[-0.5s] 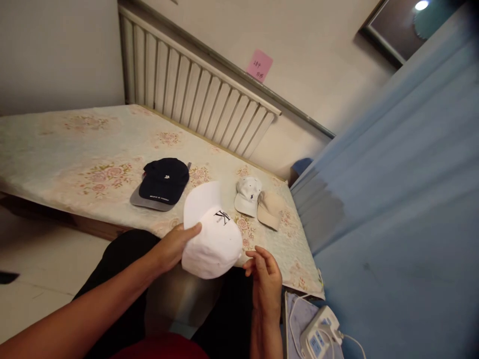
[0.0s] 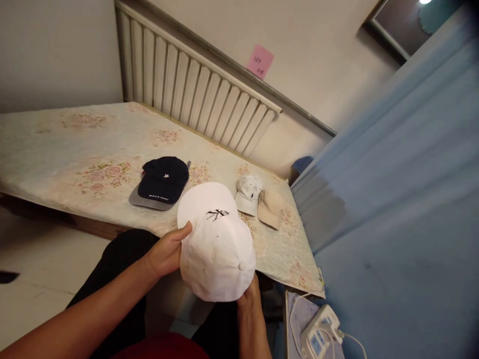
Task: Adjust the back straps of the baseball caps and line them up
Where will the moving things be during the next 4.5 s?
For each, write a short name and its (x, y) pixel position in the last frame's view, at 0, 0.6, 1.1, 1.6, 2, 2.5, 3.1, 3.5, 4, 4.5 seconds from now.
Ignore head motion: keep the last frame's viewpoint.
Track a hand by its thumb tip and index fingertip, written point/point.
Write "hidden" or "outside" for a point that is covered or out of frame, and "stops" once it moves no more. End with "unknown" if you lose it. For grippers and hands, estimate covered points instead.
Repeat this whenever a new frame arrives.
white CK baseball cap: (216, 243) (211, 257) (209, 266) (214, 261) (221, 237) (210, 225) (214, 227) (210, 221) (213, 238) (215, 261)
left hand: (194, 223)/(211, 226) (188, 233)/(202, 234) (190, 243)/(202, 239) (205, 248)/(216, 244) (223, 245)/(228, 242) (212, 248)/(216, 253) (223, 254)/(227, 228) (196, 207)/(208, 205) (194, 220)/(214, 228) (195, 229)/(207, 225)
right hand: (245, 253)/(236, 244) (252, 259)/(247, 254) (246, 263)/(243, 265) (248, 255)/(248, 255) (252, 244)/(250, 242) (243, 232)/(239, 232) (241, 250)/(235, 250) (230, 265)/(226, 248) (244, 252)/(237, 244) (245, 256)/(243, 246)

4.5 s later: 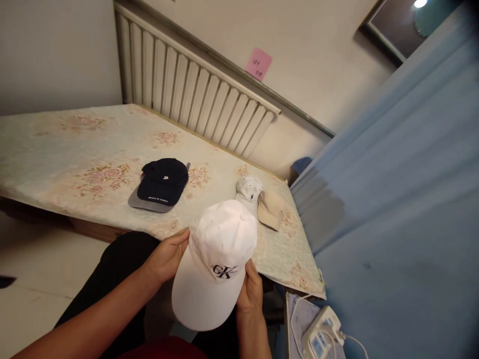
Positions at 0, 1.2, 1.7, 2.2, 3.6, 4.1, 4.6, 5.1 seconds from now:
white CK baseball cap: (215, 263) (215, 260) (211, 218) (216, 182) (221, 182) stops
left hand: (194, 231)/(207, 227) (193, 275)/(207, 263) (198, 232)/(205, 223) (211, 193)/(211, 187) (212, 186)/(212, 181) (211, 188)/(212, 184) (210, 189)/(209, 189) (214, 199)/(207, 189)
right hand: (245, 258)/(243, 247) (241, 255)/(238, 244) (239, 235)/(235, 237) (234, 235)/(232, 236) stops

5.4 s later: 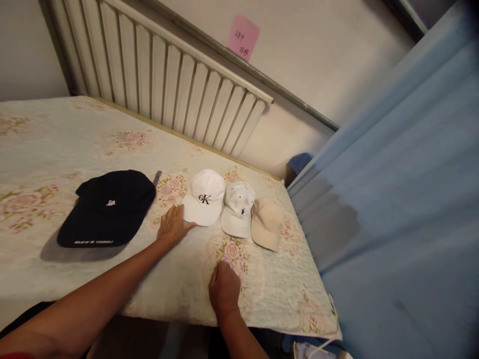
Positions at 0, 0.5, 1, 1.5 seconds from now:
left hand: (193, 221)/(183, 206) (194, 222)/(183, 207) (186, 234)/(181, 220) (164, 258)/(169, 242)

